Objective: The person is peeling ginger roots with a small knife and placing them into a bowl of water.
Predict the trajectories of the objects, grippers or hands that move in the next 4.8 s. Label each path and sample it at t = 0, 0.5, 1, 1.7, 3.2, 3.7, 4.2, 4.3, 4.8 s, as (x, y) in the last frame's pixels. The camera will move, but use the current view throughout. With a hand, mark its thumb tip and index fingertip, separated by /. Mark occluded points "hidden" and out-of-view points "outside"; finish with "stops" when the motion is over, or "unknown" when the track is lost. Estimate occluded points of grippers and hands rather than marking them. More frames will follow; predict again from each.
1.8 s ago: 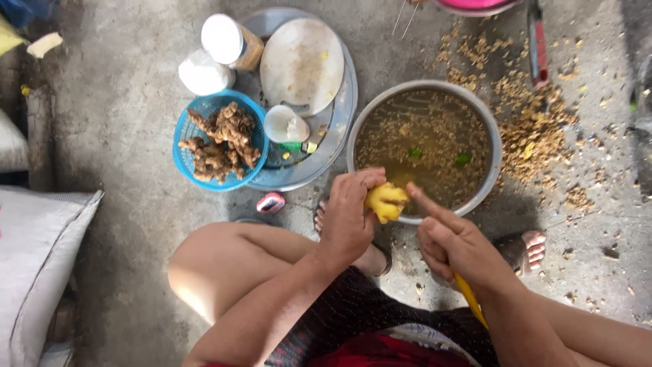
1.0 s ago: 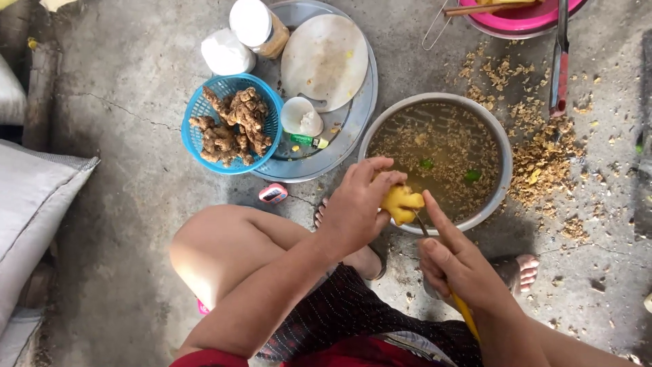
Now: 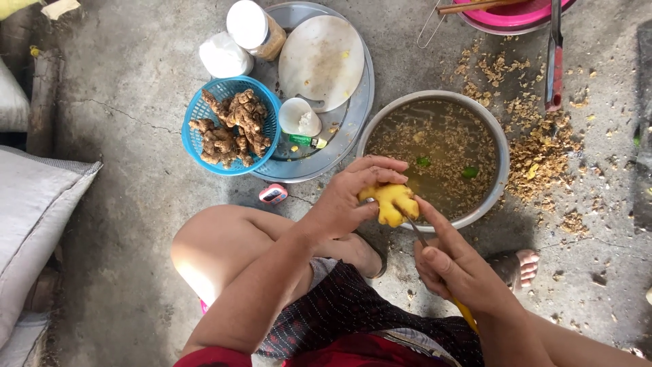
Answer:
peeled yellow ginger root: (392, 202) (406, 198) (412, 199) (404, 205) (409, 202) (411, 199) (406, 192) (402, 187) (400, 185)
left hand: (374, 208)/(404, 181) (406, 224)/(419, 186) (410, 218)/(427, 182) (407, 217)/(413, 191) (405, 216)/(410, 189) (406, 219)/(409, 189) (403, 209)/(403, 179) (397, 206)/(398, 176) (384, 196)/(390, 168)
right hand: (425, 250)/(415, 200) (419, 237)/(425, 182) (422, 225)/(431, 178) (444, 220)/(438, 179) (438, 230)/(430, 184) (433, 229)/(436, 181) (436, 230)/(440, 182) (434, 231)/(436, 184) (425, 235)/(424, 188)

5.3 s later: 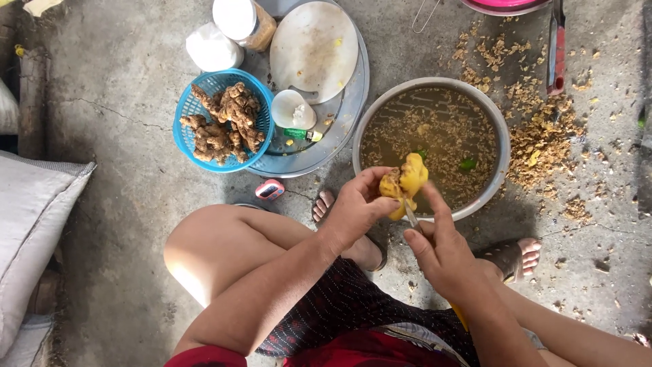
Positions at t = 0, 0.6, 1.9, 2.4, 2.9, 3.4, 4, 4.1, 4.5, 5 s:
peeled yellow ginger root: (403, 183) (405, 192) (406, 182) (406, 182) (411, 184) (405, 183) (399, 183) (398, 181) (406, 187) (410, 197)
left hand: (391, 206)/(396, 173) (386, 208)/(398, 180) (403, 212)/(396, 183) (404, 212)/(397, 185) (408, 214)/(401, 184) (407, 213)/(398, 191) (396, 205)/(389, 183) (395, 203)/(388, 180) (401, 213)/(396, 186) (397, 221)/(402, 196)
right hand: (411, 235)/(433, 184) (408, 237)/(428, 185) (410, 235)/(424, 181) (410, 233)/(425, 181) (416, 233)/(437, 176) (412, 230)/(421, 185) (429, 216)/(429, 179) (428, 219)/(435, 181) (415, 233)/(424, 178) (426, 225)/(415, 185)

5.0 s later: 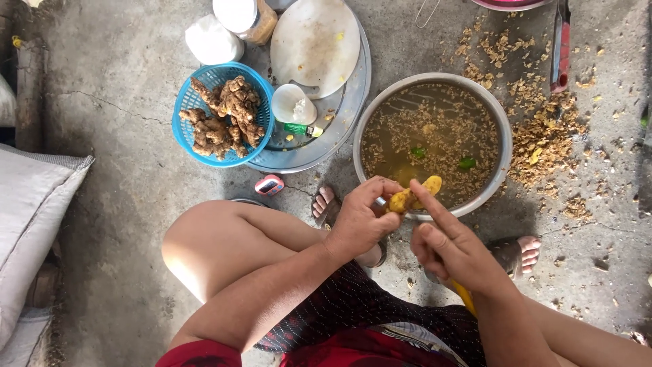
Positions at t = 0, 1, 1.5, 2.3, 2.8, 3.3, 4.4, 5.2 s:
small yellow-handled knife: (445, 264) (438, 256) (441, 259) (440, 256) (444, 253) (442, 254) (459, 257) (461, 252)
left hand: (399, 219)/(404, 194) (404, 227)/(402, 206) (402, 224)/(402, 208) (409, 227)/(398, 209) (408, 227)/(403, 214) (406, 221)/(399, 209) (412, 222)/(404, 203) (400, 214)/(391, 193)
right hand: (429, 223)/(417, 183) (415, 234)/(423, 183) (418, 240)/(420, 188) (413, 237)/(420, 195) (416, 231)/(420, 201) (418, 232)/(420, 198) (434, 221)/(426, 192) (441, 215)/(437, 181)

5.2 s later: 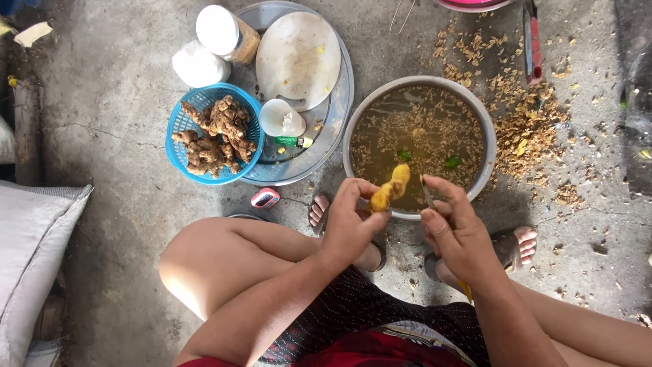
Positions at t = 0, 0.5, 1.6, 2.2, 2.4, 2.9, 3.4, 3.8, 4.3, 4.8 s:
peeled yellow ginger root: (390, 190) (393, 191) (394, 198) (394, 200) (399, 200) (394, 189) (394, 191) (396, 194) (391, 195) (391, 198)
small yellow-handled knife: (448, 248) (424, 256) (429, 252) (429, 250) (432, 247) (425, 255) (425, 255) (424, 252) (425, 250) (428, 245)
left hand: (388, 215)/(378, 195) (386, 220)/(380, 197) (395, 225)/(384, 209) (394, 225)/(386, 212) (394, 223)/(390, 212) (395, 216)/(379, 197) (389, 215)/(377, 200) (397, 222)/(382, 208) (402, 228)/(378, 210) (404, 229)/(380, 215)
right hand: (426, 213)/(420, 180) (394, 235)/(418, 178) (403, 232)/(405, 186) (403, 225)/(406, 188) (410, 223)/(408, 196) (401, 234)/(418, 175) (400, 237)/(413, 180) (403, 230)/(413, 180) (400, 232)/(404, 183) (405, 229)/(404, 187)

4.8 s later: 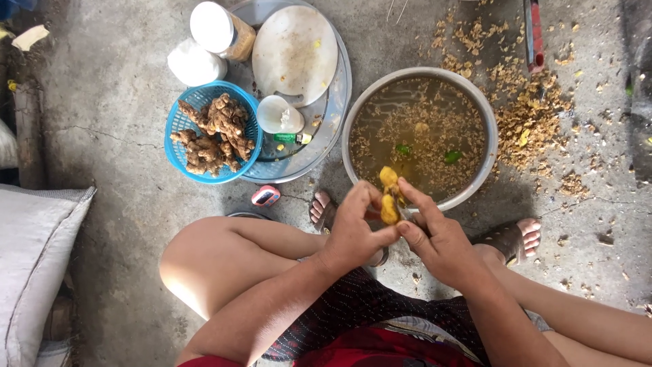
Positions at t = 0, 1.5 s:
small yellow-handled knife: (428, 243) (442, 259)
left hand: (404, 227)/(379, 213) (374, 202)/(379, 182)
right hand: (405, 227)/(403, 184) (422, 221)/(404, 182)

